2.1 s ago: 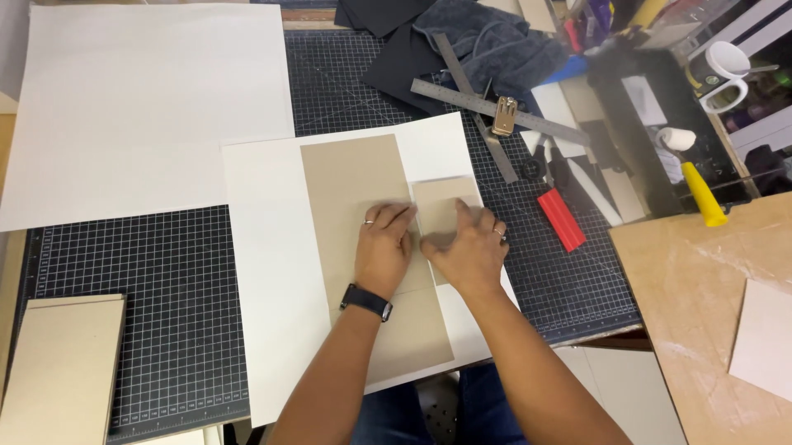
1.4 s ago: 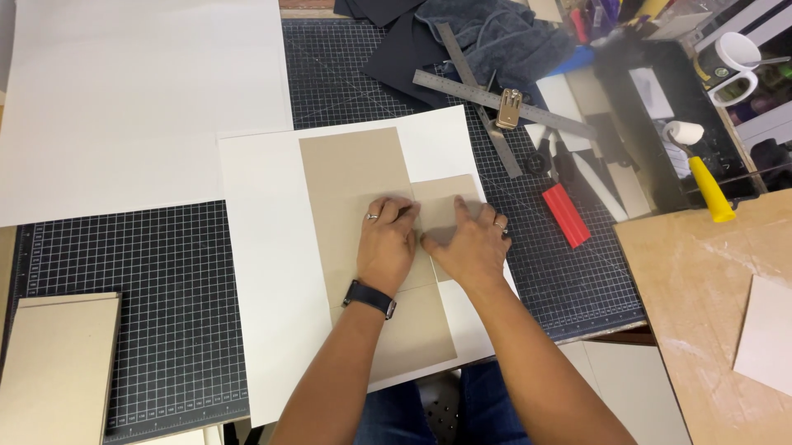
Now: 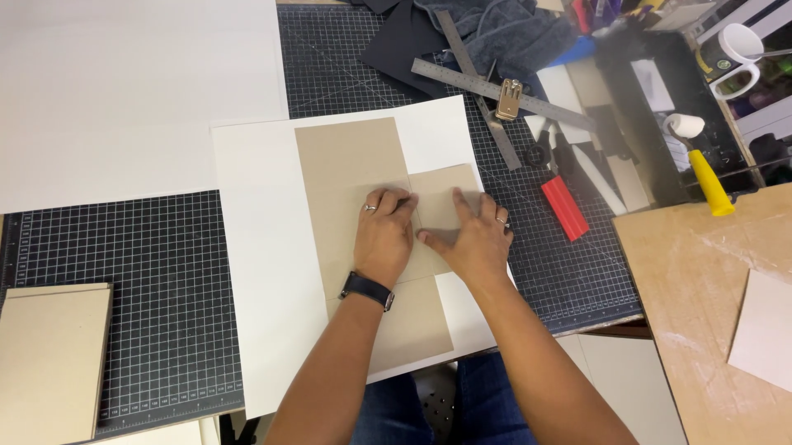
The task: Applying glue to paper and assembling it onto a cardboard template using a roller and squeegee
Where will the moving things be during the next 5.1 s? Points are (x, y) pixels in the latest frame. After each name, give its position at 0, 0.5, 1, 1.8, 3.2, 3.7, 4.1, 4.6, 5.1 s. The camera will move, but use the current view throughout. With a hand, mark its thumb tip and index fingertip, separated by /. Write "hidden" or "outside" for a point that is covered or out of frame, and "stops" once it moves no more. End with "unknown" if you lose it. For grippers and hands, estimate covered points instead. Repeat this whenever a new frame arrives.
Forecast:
left hand: (405, 213)/(415, 198) (406, 215)/(415, 199) (423, 219)/(419, 199) (422, 221)/(420, 200) (433, 258)/(421, 204) stops
right hand: (421, 237)/(457, 193) (420, 237)/(456, 196) (423, 238)/(454, 197) (419, 185)/(415, 177) (420, 187)/(414, 178) (419, 188)/(413, 179) (484, 221)/(486, 200) (480, 235)/(480, 212) (486, 246)/(480, 188)

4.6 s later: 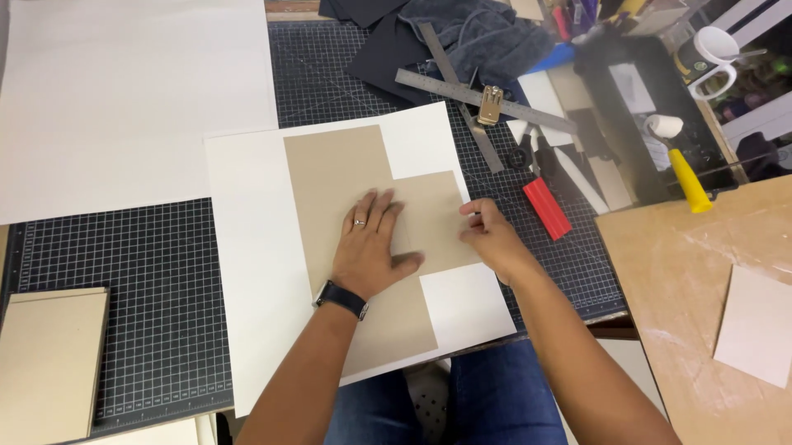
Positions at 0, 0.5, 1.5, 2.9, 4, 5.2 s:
white paper sheet with glued cardboard strip: (354, 247) (357, 247) (360, 244) (367, 236) (375, 244) (375, 244)
small tan cardboard panel: (436, 224) (439, 224) (440, 222) (297, 237) (298, 255) (298, 255)
small tan cardboard panel: (756, 324) (756, 324) (756, 324) (756, 324) outside (482, 231)
left hand: (420, 262)/(401, 205) (419, 261)/(411, 202) (402, 414)/(401, 390) (437, 148)/(452, 124) outside/(728, 290) (416, 222)/(419, 201)
right hand: (465, 236)/(464, 214) (468, 246)/(461, 190) (417, 216)/(421, 169) outside outside (455, 243)/(483, 197)

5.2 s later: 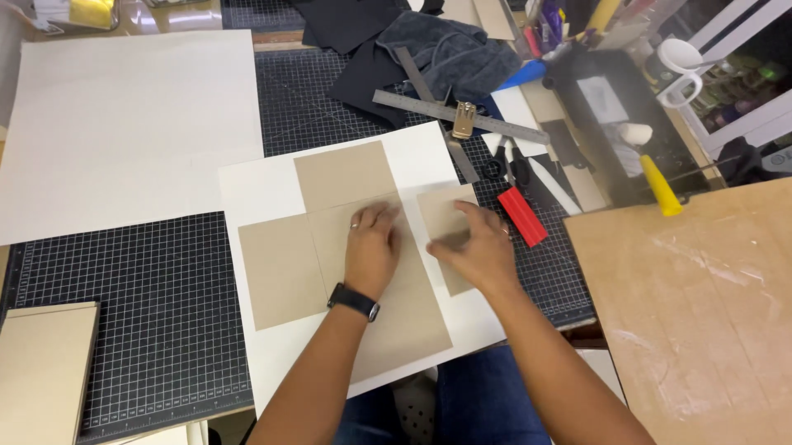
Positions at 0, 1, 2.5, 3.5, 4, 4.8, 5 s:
small tan cardboard panel: (455, 237) (436, 223) stops
left hand: (395, 232)/(397, 211) (397, 228)/(403, 206) (396, 227)/(402, 205) (395, 225)/(401, 204) (398, 226)/(401, 204) (424, 258)/(406, 212) (422, 258)/(406, 212)
right hand: (429, 250)/(456, 205) (404, 230)/(437, 194) (408, 233)/(434, 195) (404, 194)/(400, 191) (409, 198)/(401, 185) (450, 235)/(464, 197) (443, 244)/(458, 198)

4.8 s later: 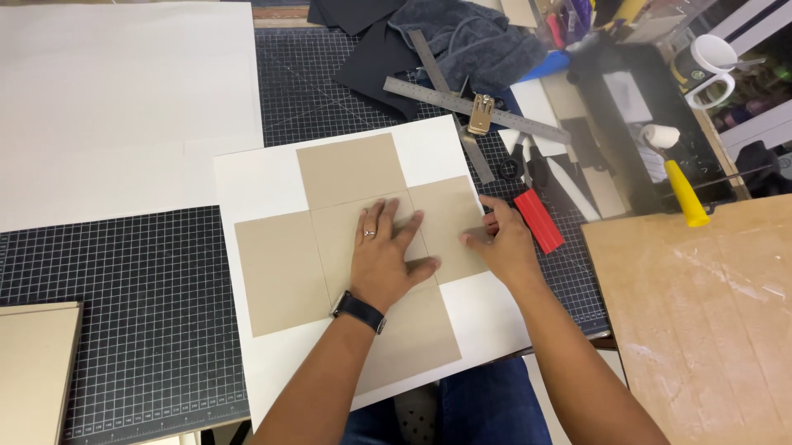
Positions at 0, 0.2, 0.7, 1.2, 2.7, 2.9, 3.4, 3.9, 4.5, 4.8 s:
white paper sheet with glued cardboard strip: (364, 260) (364, 260) (364, 260) (364, 260) (376, 259) (375, 255) (374, 259) (374, 271) (376, 279) (368, 287)
small tan cardboard panel: (282, 272) (282, 272) (282, 272) (282, 272) (282, 271) (282, 268) (281, 273) (277, 284) (284, 285) (262, 293)
small tan cardboard panel: (453, 227) (453, 227) (453, 227) (453, 227) (455, 231) (453, 230) (453, 233) (454, 242) (459, 253) (462, 259)
left hand: (437, 266)/(420, 216) (435, 266)/(419, 215) (436, 253)/(415, 202) (438, 248)/(416, 201) (324, 269)/(319, 235) (326, 271)/(317, 224) (332, 317)/(315, 229) (333, 324)/(311, 256) (311, 410)/(332, 395) outside/(326, 403)
right hand: (466, 241)/(482, 200) (458, 251)/(477, 202) (462, 231)/(472, 206) (460, 244)/(475, 220) (485, 274)/(450, 187) (487, 272)/(452, 185) (488, 275)/(444, 182) (470, 301)/(430, 218) (416, 386)/(381, 366) (441, 363)/(386, 354)

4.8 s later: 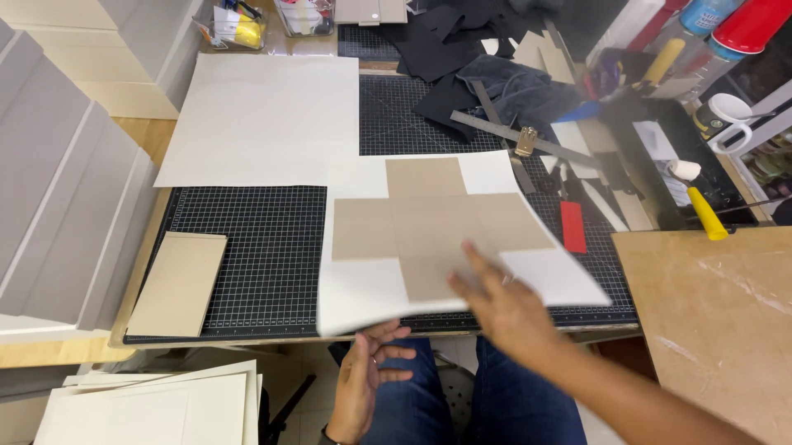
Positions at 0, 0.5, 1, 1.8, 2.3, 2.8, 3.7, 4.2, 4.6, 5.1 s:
white paper sheet with glued cardboard strip: (439, 231) (432, 152) (408, 243) (405, 214) stops
red plastic squeegee: (573, 226) (573, 223) (572, 220) (437, 226) (410, 176) (378, 187) (432, 184) (448, 162) (439, 146) (432, 175)
left hand: (358, 335)/(396, 322) (292, 339)/(322, 304) (406, 274)/(385, 234) (418, 227)/(395, 200) (396, 209)/(376, 179) (399, 238)/(381, 204) (405, 208)/(395, 184) (417, 181)/(406, 160) (421, 177)/(410, 157) (410, 180)/(400, 156)
right hand: (489, 300)/(451, 274) (576, 115)/(596, 134) (557, 217)/(585, 217) (445, 232)/(439, 228) (423, 184)/(411, 175) (393, 197)/(379, 184) (441, 192)/(439, 190) (443, 162)/(458, 166) (436, 151)/(449, 156) (441, 180)/(436, 177)

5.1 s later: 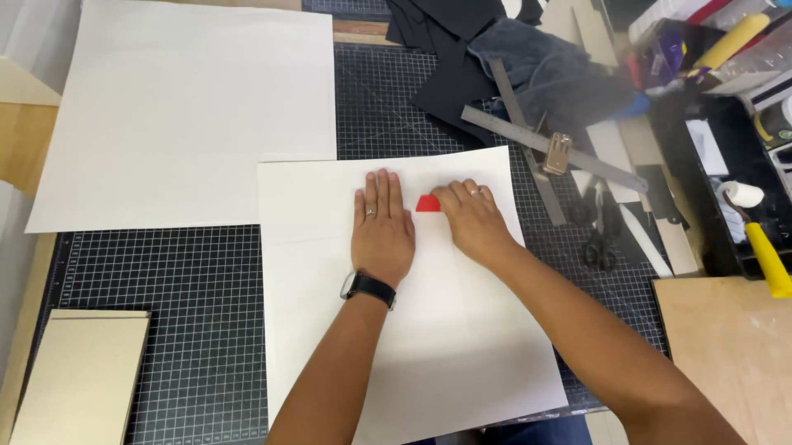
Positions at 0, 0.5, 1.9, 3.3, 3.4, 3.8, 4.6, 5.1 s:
red plastic squeegee: (436, 203) (465, 225) (393, 165) (377, 220) (381, 187) (391, 352) (512, 357) outside
left hand: (406, 214)/(392, 178) (414, 212)/(396, 180) (405, 233)/(385, 197) (355, 251)/(339, 216) (353, 252)/(338, 218) (358, 265)/(342, 226) (379, 350)/(366, 300) (362, 356)/(362, 321)
right hand: (446, 209)/(439, 202) (474, 231)/(463, 226) (405, 172)/(390, 158) (393, 231)/(377, 219) (399, 199)/(384, 183) (413, 359)/(388, 345) (517, 369)/(514, 345) (525, 434)/outside

